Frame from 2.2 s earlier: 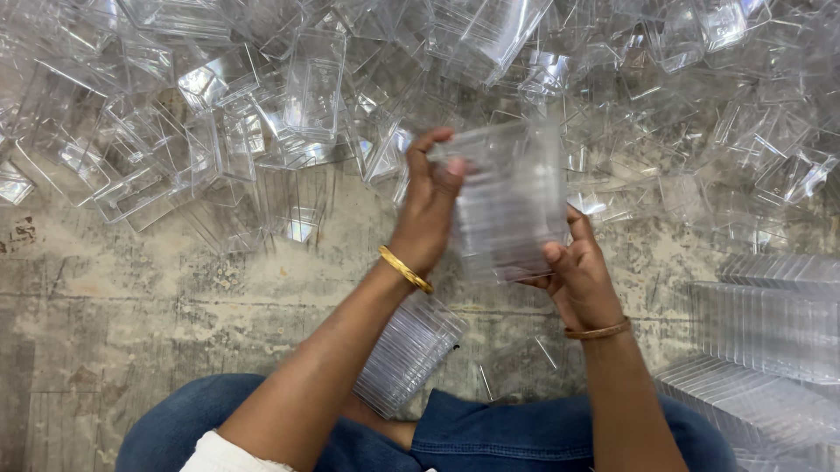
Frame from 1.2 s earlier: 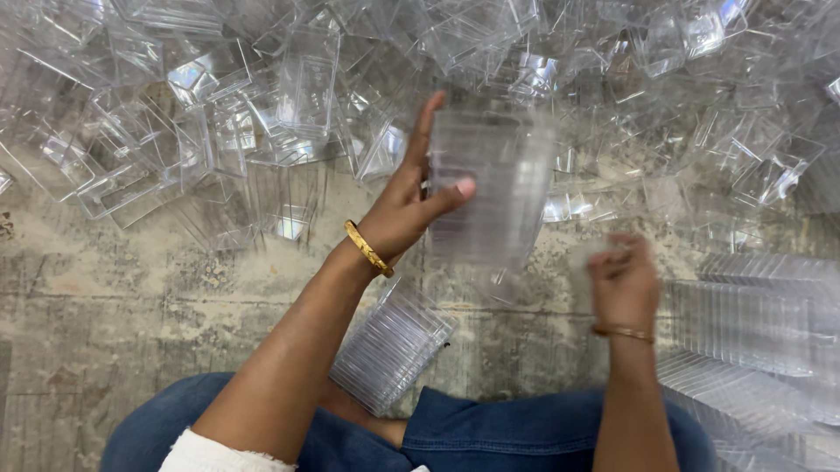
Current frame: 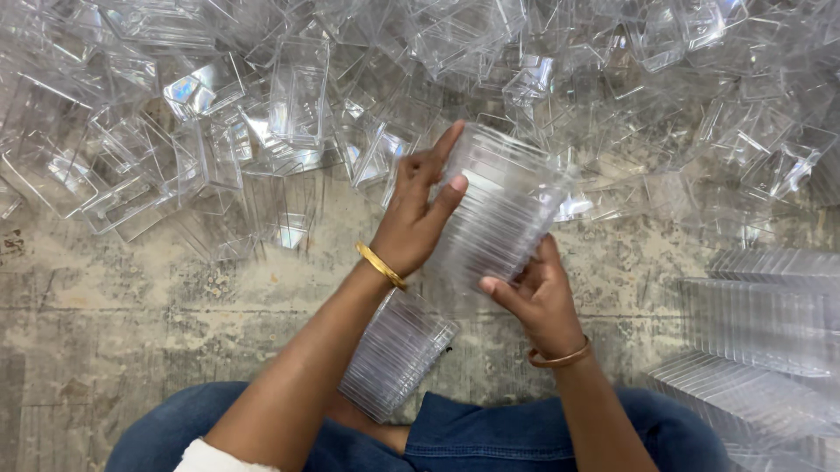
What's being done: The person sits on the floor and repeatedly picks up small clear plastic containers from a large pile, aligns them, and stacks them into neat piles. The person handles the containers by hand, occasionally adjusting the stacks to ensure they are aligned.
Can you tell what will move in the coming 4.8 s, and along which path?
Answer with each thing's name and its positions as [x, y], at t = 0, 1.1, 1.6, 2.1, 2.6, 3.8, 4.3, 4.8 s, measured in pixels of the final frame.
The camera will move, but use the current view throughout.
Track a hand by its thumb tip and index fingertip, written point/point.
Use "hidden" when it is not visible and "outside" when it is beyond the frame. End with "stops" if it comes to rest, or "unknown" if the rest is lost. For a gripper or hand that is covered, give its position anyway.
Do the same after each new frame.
stack of clear plastic containers: [499, 210] [537, 262] [729, 311] hidden hidden hidden hidden hidden
stack of clear plastic containers: [396, 354] [396, 354] [396, 354] [396, 354] [396, 354] [396, 354] [375, 348] [390, 355]
clear plastic container: hidden hidden [492, 293] [500, 293] [514, 287] stops
left hand: [461, 182]/[451, 129] [479, 231]/[469, 191] [445, 306]/[450, 282] [472, 314]/[491, 290] [460, 240]/[471, 211] [425, 178]/[408, 127] [432, 171]/[418, 122] [431, 167]/[416, 117]
right hand: [486, 279]/[517, 221] [554, 287]/[620, 189] [679, 326]/[665, 306] [730, 156]/[775, 159] [627, 204]/[634, 183] [456, 306]/[446, 297] [409, 352]/[455, 290] [424, 370]/[494, 297]

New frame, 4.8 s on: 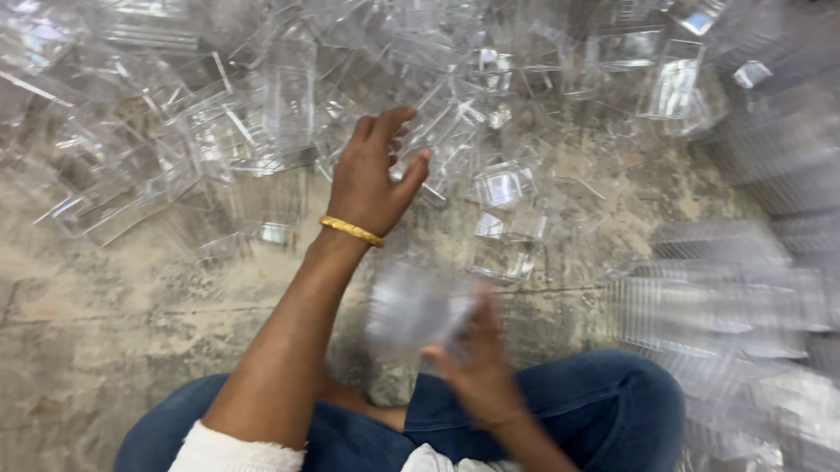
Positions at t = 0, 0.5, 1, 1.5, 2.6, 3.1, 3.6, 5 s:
stack of clear plastic containers: hidden hidden [456, 150] [453, 169] [442, 237] [463, 235] [457, 242] [438, 308]
clear plastic container: hidden hidden hidden hidden [579, 202] [579, 202] [601, 184] hidden
clear plastic container: hidden hidden hidden [506, 192] [506, 192] [506, 192] [506, 192] [520, 278]
left hand: [427, 155]/[413, 111] [453, 181]/[433, 150] [425, 162]/[419, 131] [460, 208]/[416, 139] [449, 193]/[444, 174] [485, 235]/[483, 195] [449, 180]/[460, 190] [446, 255]/[438, 246]
right hand: [427, 346]/[487, 273] [761, 399]/[838, 378] [650, 274]/[650, 223] [606, 167]/[622, 146] [475, 247]/[466, 200] [486, 245]/[476, 218] [583, 213]/[582, 203] [532, 253]/[530, 224]

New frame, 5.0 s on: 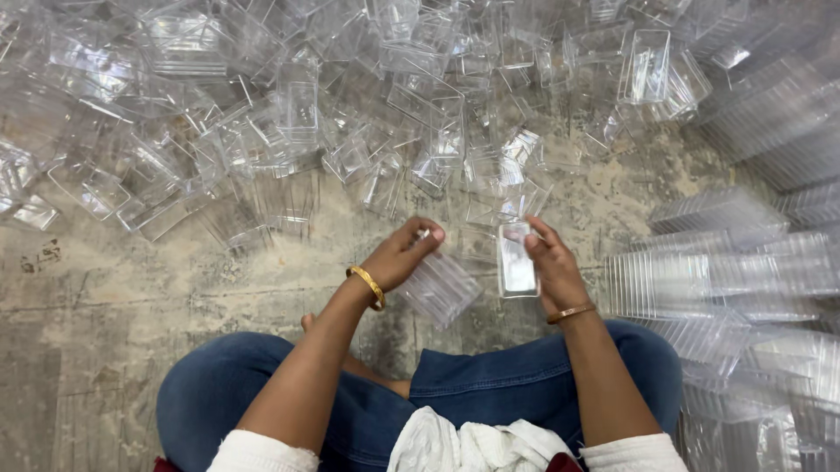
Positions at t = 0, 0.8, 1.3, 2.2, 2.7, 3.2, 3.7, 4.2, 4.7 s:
stack of clear plastic containers: [438, 287] [449, 270] [441, 251] [432, 257] [436, 288] [433, 288] [424, 269] [432, 281] [425, 249]
clear plastic container: hidden hidden hidden [488, 177] [488, 177] [488, 177] [488, 177] [488, 177] [479, 200]
clear plastic container: hidden hidden hidden [530, 205] [530, 205] [530, 205] [553, 206] hidden hidden
clear plastic container: hidden hidden [519, 148] [519, 148] [519, 148] [519, 148] [519, 148] [519, 148] [510, 166]
left hand: [441, 236]/[438, 232] [438, 220]/[447, 218] [431, 202]/[430, 203] [423, 211]/[421, 214] [438, 238]/[446, 220] [433, 237]/[434, 235] [410, 217]/[411, 214] [434, 227]/[437, 213] [402, 198]/[405, 193]
right hand: [521, 230]/[522, 208] [477, 223]/[474, 191] [487, 242]/[489, 207] [529, 249]/[519, 229] [474, 274]/[460, 260] [484, 256]/[482, 245] [557, 205]/[568, 197] [467, 259]/[455, 248] [487, 228]/[489, 188]

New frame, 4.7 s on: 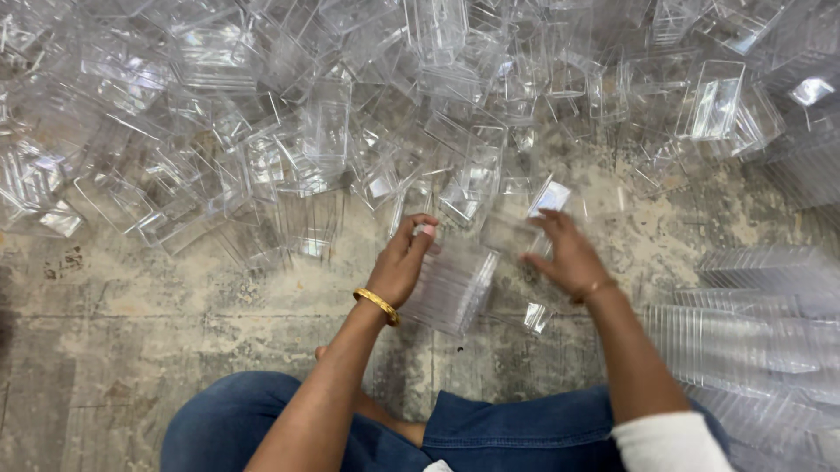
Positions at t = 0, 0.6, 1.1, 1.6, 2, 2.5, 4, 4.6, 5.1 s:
stack of clear plastic containers: [450, 286] [449, 331] [445, 319] [458, 308] [458, 262] [472, 255] [470, 292] [455, 329] [468, 305]
clear plastic container: [512, 236] [486, 301] hidden hidden hidden hidden hidden hidden hidden
clear plastic container: [522, 315] [521, 296] [520, 282] [491, 276] hidden hidden hidden hidden hidden
clear plastic container: [549, 199] [577, 252] stops
left hand: [429, 231]/[432, 222] [463, 276]/[475, 251] [458, 269]/[460, 246] [456, 258]/[464, 228] [426, 222]/[422, 184] [451, 248]/[447, 218] [451, 257]/[462, 276] [458, 267]/[470, 274] [460, 261]/[463, 236]
right hand: [518, 263]/[523, 219] [518, 317]/[502, 301] [538, 289]/[531, 278] [540, 270]/[510, 254] [463, 315]/[481, 260] [495, 289]/[511, 249] [554, 271]/[547, 269] [569, 267]/[571, 263] [543, 283]/[542, 284]

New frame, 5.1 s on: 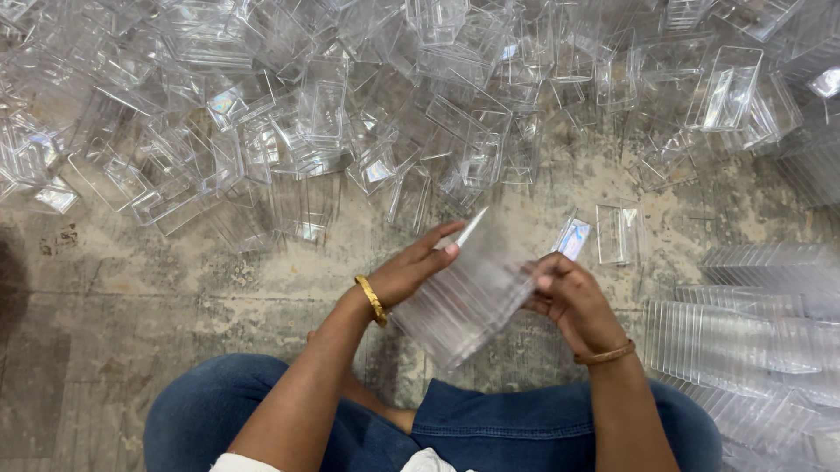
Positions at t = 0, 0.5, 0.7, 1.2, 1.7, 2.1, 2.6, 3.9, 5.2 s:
stack of clear plastic containers: [462, 295] [480, 280] [572, 331] [719, 297] hidden hidden hidden hidden hidden
clear plastic container: [571, 240] [571, 240] [571, 240] [571, 240] [554, 222] [498, 276] hidden hidden hidden
clear plastic container: [618, 235] [618, 235] [618, 235] [618, 235] [578, 225] [516, 247] [547, 278] [522, 314] [496, 315]
left hand: [454, 250]/[460, 225] [441, 229]/[457, 201] [420, 205]/[438, 193] [368, 170]/[369, 148] [263, 130]/[227, 103] [337, 196]/[310, 148] [273, 188]/[249, 173] [429, 291]/[431, 234] [452, 284]/[437, 249]
right hand: [540, 275]/[539, 276] [486, 298]/[557, 220] [563, 330]/[568, 245] [671, 313]/[670, 311] [558, 247]/[572, 175] [519, 272]/[521, 225] [554, 280]/[563, 252] [516, 331]/[557, 281] [504, 342]/[527, 290]

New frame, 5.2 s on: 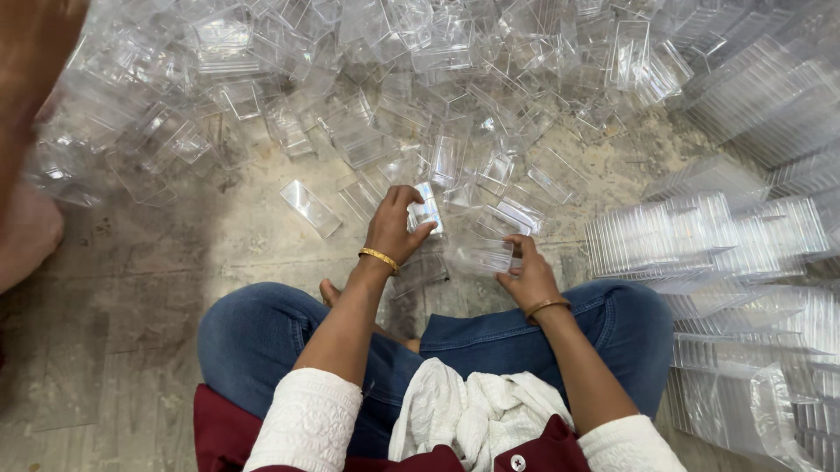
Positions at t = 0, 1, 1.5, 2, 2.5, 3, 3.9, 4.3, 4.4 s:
stack of clear plastic containers: hidden hidden [385, 187] [454, 232] [459, 252] [443, 206] [451, 251] [444, 213] [440, 214]
clear plastic container: [517, 216] [517, 216] [517, 216] [517, 216] [517, 216] [516, 209] [468, 238] hidden hidden
clear plastic container: hidden hidden [497, 169] [497, 169] [497, 169] [497, 169] [497, 169] [502, 175] [483, 195]
left hand: [440, 222]/[425, 192] [429, 266]/[425, 230] [393, 196]/[386, 147] [431, 234]/[445, 203] [446, 249]/[451, 225] [443, 191]/[424, 176] [457, 211]/[458, 203] [434, 181]/[427, 173] [430, 177]/[421, 173]
right hand: [489, 268]/[502, 221] outside [478, 266]/[494, 221] [489, 254]/[491, 220] [475, 281]/[473, 243] [528, 212]/[524, 188] [466, 235]/[463, 232] [492, 190]/[497, 183] [490, 211]/[491, 204]

